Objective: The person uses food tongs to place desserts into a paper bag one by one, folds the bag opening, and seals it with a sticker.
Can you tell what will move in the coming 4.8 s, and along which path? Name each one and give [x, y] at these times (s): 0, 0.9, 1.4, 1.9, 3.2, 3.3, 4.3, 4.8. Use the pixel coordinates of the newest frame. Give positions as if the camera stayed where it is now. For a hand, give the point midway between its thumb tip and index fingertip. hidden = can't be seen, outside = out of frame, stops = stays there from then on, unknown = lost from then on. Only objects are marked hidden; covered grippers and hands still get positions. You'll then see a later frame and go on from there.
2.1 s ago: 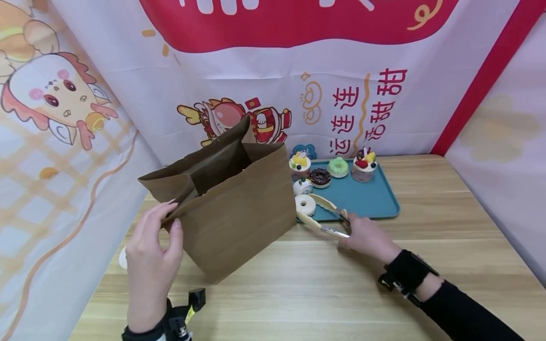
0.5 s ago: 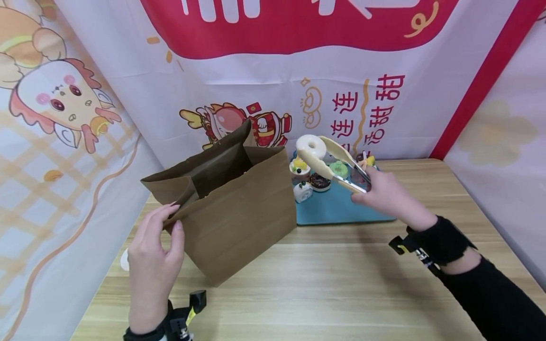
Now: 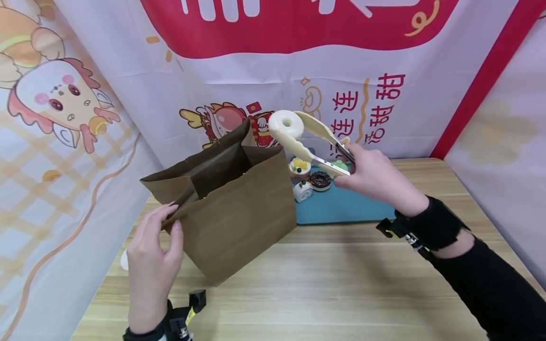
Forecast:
cream-tipped metal food tongs: [319, 149] [274, 157] [267, 162] [276, 157] [333, 166] [331, 168] [322, 195] [321, 200]
white donut: [286, 124] [237, 138] [226, 145] hidden hidden hidden hidden hidden
right hand: [335, 169] [301, 176] [292, 180] [301, 176] [342, 185] [341, 186] [332, 210] [329, 215]

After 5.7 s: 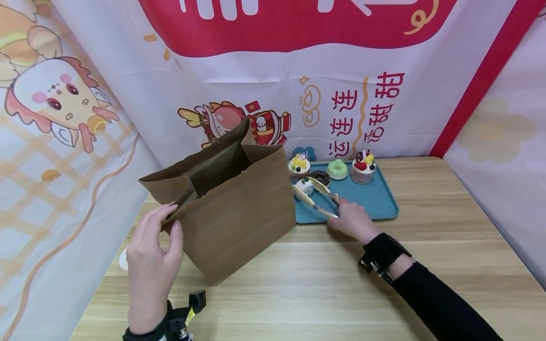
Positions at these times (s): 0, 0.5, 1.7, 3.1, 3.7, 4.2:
cream-tipped metal food tongs: [320, 200] [326, 191] [329, 150] [275, 149] [267, 158] [288, 145]
white cake roll with green topping: [304, 188] [310, 176] [306, 128] [246, 129] [239, 157] hidden
right hand: [330, 215] [336, 207] [338, 169] [297, 171] [291, 176] [311, 169]

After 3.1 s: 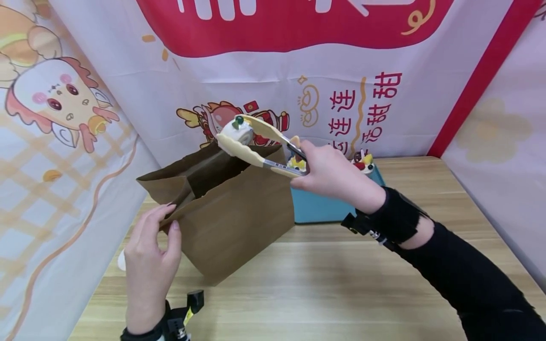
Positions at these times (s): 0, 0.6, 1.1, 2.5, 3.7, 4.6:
cream-tipped metal food tongs: [270, 150] [263, 158] [283, 145] [332, 171] [331, 187] [331, 191]
white cake roll with green topping: [238, 132] [231, 158] hidden hidden hidden hidden
right hand: [292, 171] [285, 176] [305, 169] [342, 185] [341, 202] [338, 206]

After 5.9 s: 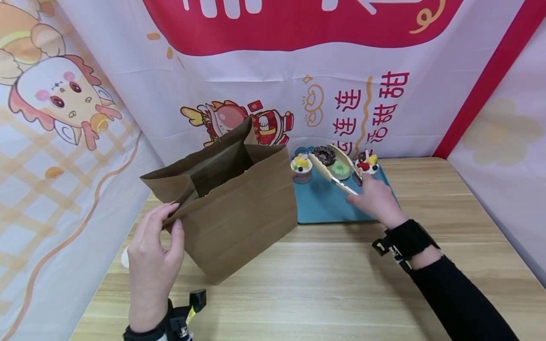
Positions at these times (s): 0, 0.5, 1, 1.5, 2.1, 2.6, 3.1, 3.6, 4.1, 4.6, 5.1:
cream-tipped metal food tongs: [339, 172] [333, 158] [323, 142] [292, 141] [267, 156] [262, 158] [301, 147] [342, 148] [369, 162] [382, 169] [382, 176]
chocolate sprinkle donut: [323, 156] [311, 138] [298, 121] [261, 121] [233, 140] hidden hidden hidden hidden hidden hidden
right hand: [349, 190] [344, 180] [337, 165] [315, 166] [294, 176] [289, 175] [322, 171] [355, 169] [376, 181] [386, 189] [384, 198]

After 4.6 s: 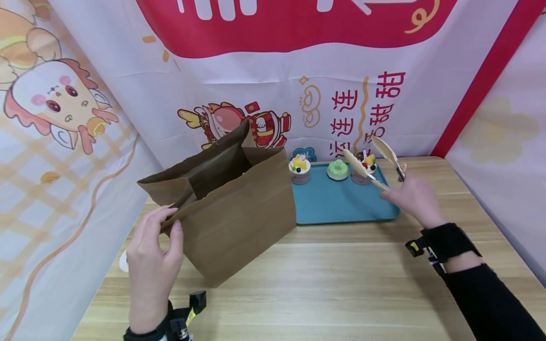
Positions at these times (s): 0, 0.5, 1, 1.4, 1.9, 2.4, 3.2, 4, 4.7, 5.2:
cream-tipped metal food tongs: [380, 169] [380, 176] [376, 184] [376, 184] [376, 184] [374, 171] [356, 151] [313, 136] [281, 139] [258, 157]
strawberry and chocolate topped cupcake: [364, 168] [364, 168] [364, 168] [364, 168] [364, 166] [359, 153] [335, 129] [288, 111] [247, 115] [221, 139]
right hand: [384, 188] [382, 198] [378, 205] [376, 204] [378, 203] [376, 193] [360, 169] [327, 153] [298, 161] [280, 173]

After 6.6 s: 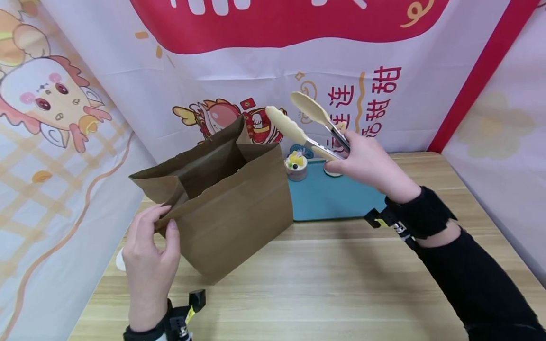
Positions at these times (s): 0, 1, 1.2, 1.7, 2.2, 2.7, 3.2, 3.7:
cream-tipped metal food tongs: [317, 133] [344, 164] [343, 166] [343, 173] [347, 176] [347, 179] [348, 178] [345, 168]
green cream tart: [333, 170] [333, 170] [333, 170] [333, 170] [333, 170] [333, 170] [337, 163] [332, 152]
right hand: [326, 157] [350, 182] [350, 184] [350, 187] [351, 192] [350, 195] [351, 197] [350, 189]

